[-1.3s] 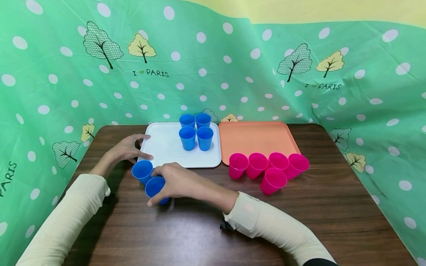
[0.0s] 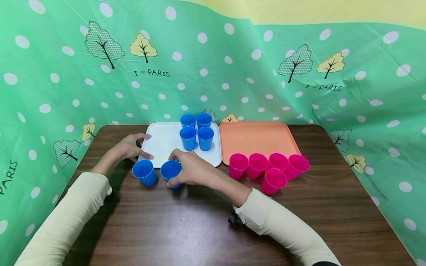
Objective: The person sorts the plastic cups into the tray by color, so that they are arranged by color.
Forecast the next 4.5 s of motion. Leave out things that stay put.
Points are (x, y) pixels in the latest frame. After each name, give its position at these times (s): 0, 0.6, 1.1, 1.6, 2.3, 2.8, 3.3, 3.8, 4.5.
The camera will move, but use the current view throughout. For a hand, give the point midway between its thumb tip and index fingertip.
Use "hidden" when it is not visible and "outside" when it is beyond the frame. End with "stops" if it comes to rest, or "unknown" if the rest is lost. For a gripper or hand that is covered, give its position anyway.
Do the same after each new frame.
blue plastic cup: (172, 174) (184, 157) (188, 153) stops
right hand: (173, 173) (184, 154) (189, 150) (190, 150) (186, 149) (173, 157) (160, 168) (150, 170) (146, 171)

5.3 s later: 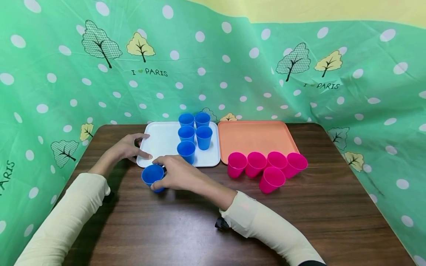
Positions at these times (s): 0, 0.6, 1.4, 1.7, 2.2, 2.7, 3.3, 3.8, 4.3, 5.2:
blue plastic cup: (154, 177) (171, 172) (197, 160) (204, 155) (205, 152) stops
left hand: (155, 147) (155, 147) (155, 147) (155, 147) (155, 147) (155, 147) (155, 147) (154, 145) (149, 141) (157, 138)
right hand: (157, 175) (174, 167) (201, 159) (208, 153) (210, 150) (210, 149) (214, 148) (222, 143) (240, 141) (285, 131)

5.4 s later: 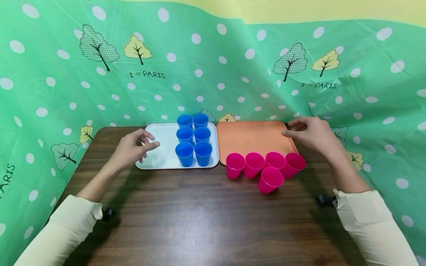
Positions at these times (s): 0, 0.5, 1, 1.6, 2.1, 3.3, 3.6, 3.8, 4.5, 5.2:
pink plastic cup: (234, 166) (234, 166) (234, 166) (234, 166) (234, 166) (245, 164) (245, 163) (245, 162) (244, 153) (237, 139)
left hand: (161, 143) (180, 150) (205, 166) (227, 174) (236, 172) (252, 162) (253, 162) (252, 164) (252, 153) (246, 136)
right hand: (293, 129) (306, 138) (302, 144) (300, 149) stops

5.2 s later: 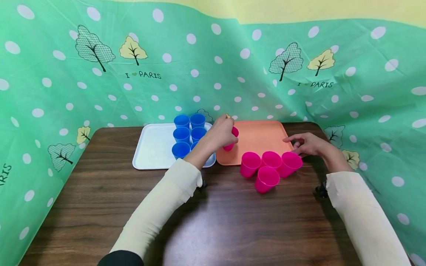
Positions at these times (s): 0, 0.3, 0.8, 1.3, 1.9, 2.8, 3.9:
pink plastic cup: (230, 139) (231, 135) (230, 131) (230, 128) (228, 129) (222, 122) (222, 122)
left hand: (242, 136) (244, 132) (243, 126) (243, 121) (246, 117) (263, 128) (260, 160)

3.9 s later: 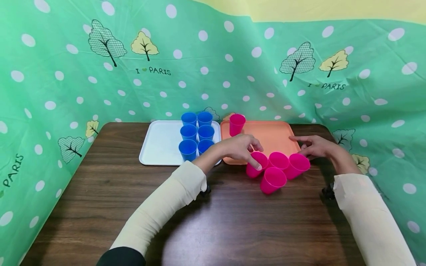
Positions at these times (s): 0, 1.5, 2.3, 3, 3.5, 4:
pink plastic cup: (256, 164) (256, 156) (257, 130) (255, 126) stops
left hand: (268, 160) (268, 154) (269, 131) (267, 125) stops

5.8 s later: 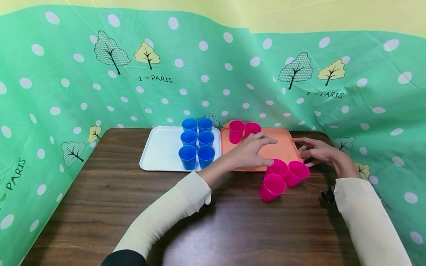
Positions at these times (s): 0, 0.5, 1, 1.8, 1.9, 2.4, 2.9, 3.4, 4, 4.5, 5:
pink plastic cup: (272, 188) (272, 188) (270, 187) (271, 188) (271, 188) (267, 182) (258, 155) (244, 143) (239, 140) stops
left hand: (283, 154) (281, 178) (280, 183) (279, 187) (279, 187) (275, 180) (267, 153) (251, 141) (246, 139) (255, 138) (275, 153)

